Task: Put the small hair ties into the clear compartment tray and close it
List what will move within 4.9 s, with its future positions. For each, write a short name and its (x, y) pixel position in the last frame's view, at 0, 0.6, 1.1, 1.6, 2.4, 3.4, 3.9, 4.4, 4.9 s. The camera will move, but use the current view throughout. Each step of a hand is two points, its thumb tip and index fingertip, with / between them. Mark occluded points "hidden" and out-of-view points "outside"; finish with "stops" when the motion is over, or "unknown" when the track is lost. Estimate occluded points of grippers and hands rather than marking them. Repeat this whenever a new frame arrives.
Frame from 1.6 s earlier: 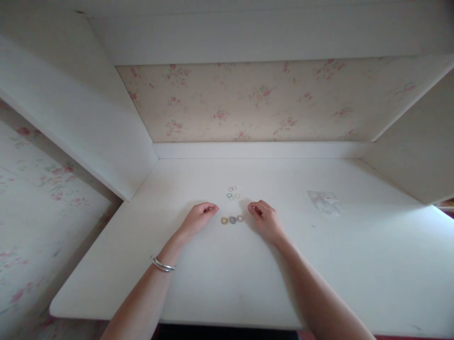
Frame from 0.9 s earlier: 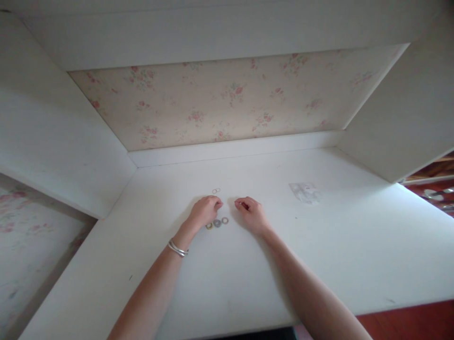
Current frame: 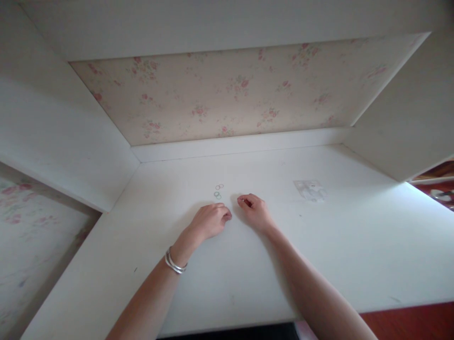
pink hair tie: (221, 185) (221, 185) (221, 186) (234, 200) (227, 216) (227, 216) hidden hidden hidden
pink hair tie: (218, 187) (218, 187) (218, 187) (218, 187) (218, 187) (218, 187) (218, 187) (220, 189) (227, 204)
left hand: (229, 215)/(231, 220) (200, 205)/(201, 207) (199, 207)/(202, 208) (201, 207)/(203, 209) (201, 206)/(204, 208) (202, 207)/(204, 209) (216, 196)/(217, 198) (220, 191)/(221, 193) (225, 205)/(227, 207)
right hand: (241, 200)/(238, 202) (236, 200)/(234, 201) (221, 188)/(221, 190) (236, 202)/(234, 203) (232, 213)/(228, 215) (238, 202)/(236, 203) (240, 199)/(237, 202) stops

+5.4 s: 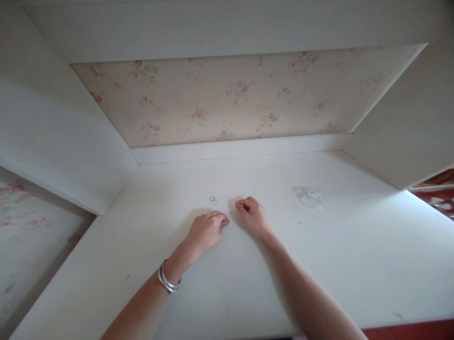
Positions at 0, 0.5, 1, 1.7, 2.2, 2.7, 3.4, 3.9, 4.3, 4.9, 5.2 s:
green hair tie: (212, 198) (212, 198) (212, 198) (218, 198) (236, 220) (233, 222) (233, 221) (233, 221) (233, 221) hidden hidden
green hair tie: (214, 202) (214, 202) (214, 202) (214, 202) (214, 202) (214, 202) (214, 204) (215, 203) (225, 209) (234, 219) (234, 221)
left hand: (225, 221)/(229, 225) (197, 215)/(198, 217) (191, 217)/(195, 218) (191, 219)/(196, 220) (192, 219)/(196, 219) (192, 218)/(195, 219) (213, 205)/(214, 205) (216, 207)/(216, 207) (225, 210)/(225, 211) (236, 219)/(237, 221) (235, 214)/(236, 216)
right hand: (239, 204)/(235, 207) (239, 205)/(236, 208) (215, 202)/(214, 203) (218, 199)/(216, 202) (238, 223)/(235, 225) (237, 226)/(231, 226) (247, 213)/(243, 215) stops

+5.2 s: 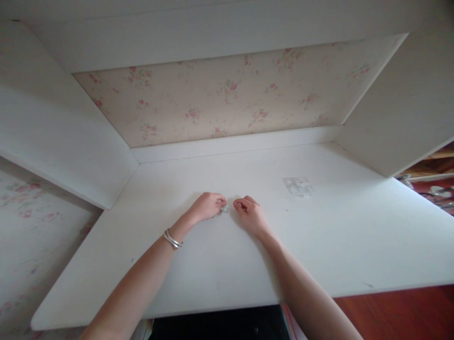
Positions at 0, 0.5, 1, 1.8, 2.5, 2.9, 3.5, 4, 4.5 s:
green hair tie: (210, 194) (210, 194) (210, 194) (211, 194) (217, 194) (224, 211) (222, 212) (220, 211) hidden
left hand: (225, 203)/(227, 205) (189, 202)/(190, 202) (188, 204)/(191, 205) stops
right hand: (236, 204)/(233, 206) (232, 207)/(230, 208) (228, 209)/(226, 211) (211, 196)/(210, 194) (215, 195)/(215, 197) (226, 214)/(224, 217) (225, 213)/(222, 213) (262, 194)/(265, 188) (285, 187)/(298, 180)

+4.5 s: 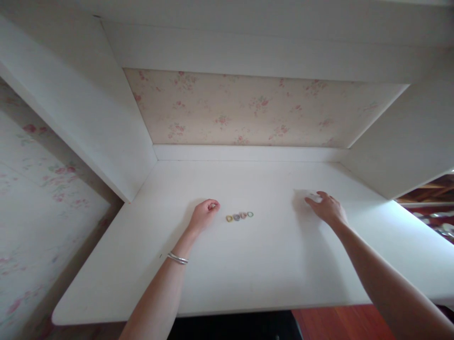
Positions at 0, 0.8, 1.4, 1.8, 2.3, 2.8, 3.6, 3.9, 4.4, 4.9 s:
clear compartment tray: (314, 200) (222, 202) (220, 203) (221, 203) (221, 200) (225, 199) (230, 200) (232, 200) (236, 201) (237, 202)
clear plastic lid: (314, 197) (225, 199) (253, 192) (274, 194) stops
left hand: (219, 205)/(219, 206) (226, 210)/(216, 191) (226, 210)/(216, 192) (226, 207)/(216, 191) (227, 208)/(216, 194) (227, 209)/(220, 194) (227, 205)/(228, 197) (228, 206)/(233, 202) (232, 209)/(237, 203) (233, 211)/(236, 201)
right hand: (306, 197)/(317, 193) (223, 204)/(225, 196) (256, 186)/(251, 188) (286, 193)/(280, 199) (284, 197)/(282, 200) (276, 196)/(273, 195) (261, 201)/(258, 203) (260, 202)/(257, 203) (259, 202)/(256, 203) (254, 205)/(250, 203)

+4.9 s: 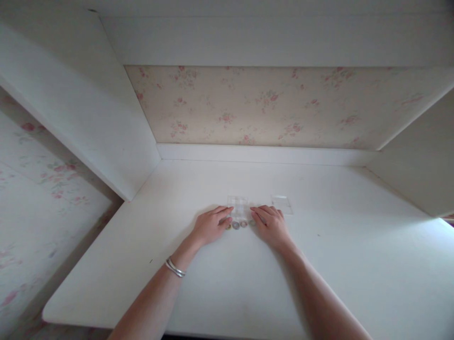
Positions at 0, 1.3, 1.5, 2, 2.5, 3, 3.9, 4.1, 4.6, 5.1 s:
yellow hair tie: hidden (229, 225) (228, 225) (226, 222) (232, 200) (233, 201) (233, 201) (233, 201) hidden hidden
yellow hair tie: hidden hidden hidden hidden hidden hidden (227, 227) (229, 222) (233, 200) (232, 201)
left hand: (230, 219)/(235, 208) (229, 230)/(231, 229) (230, 229)/(231, 231) (229, 223)/(229, 223) (234, 201)/(233, 201) (223, 204)/(222, 204) (218, 214)/(220, 216) (218, 217)/(221, 217) (224, 232)/(228, 229) (225, 230)/(229, 231)
right hand: (255, 214)/(251, 210) (260, 210)/(256, 208) (262, 210)/(256, 208) (262, 209)/(256, 208) (265, 207)/(259, 206) (266, 208)/(261, 205) (231, 228)/(229, 230) (233, 222)/(230, 223) (237, 201)/(234, 202) (249, 208)/(246, 207)

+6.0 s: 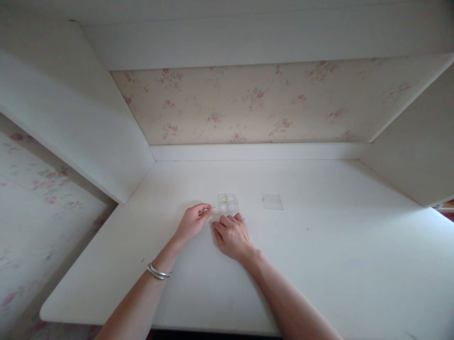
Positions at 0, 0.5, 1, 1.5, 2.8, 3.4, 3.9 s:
yellow hair tie: (214, 209) (225, 198) (224, 199) hidden hidden hidden hidden
yellow hair tie: hidden hidden hidden (214, 226) (211, 211) (224, 198) (223, 200)
left hand: (213, 209)/(213, 210) (226, 197)/(227, 198) (213, 215)/(216, 216) (213, 230)/(217, 231) (211, 211)/(212, 213) (222, 197)/(224, 199) (219, 215)/(222, 217)
right hand: (216, 229)/(217, 232) (218, 228)/(220, 232) (221, 221)/(218, 222) (234, 208)/(232, 206) (229, 226)/(227, 228) stops

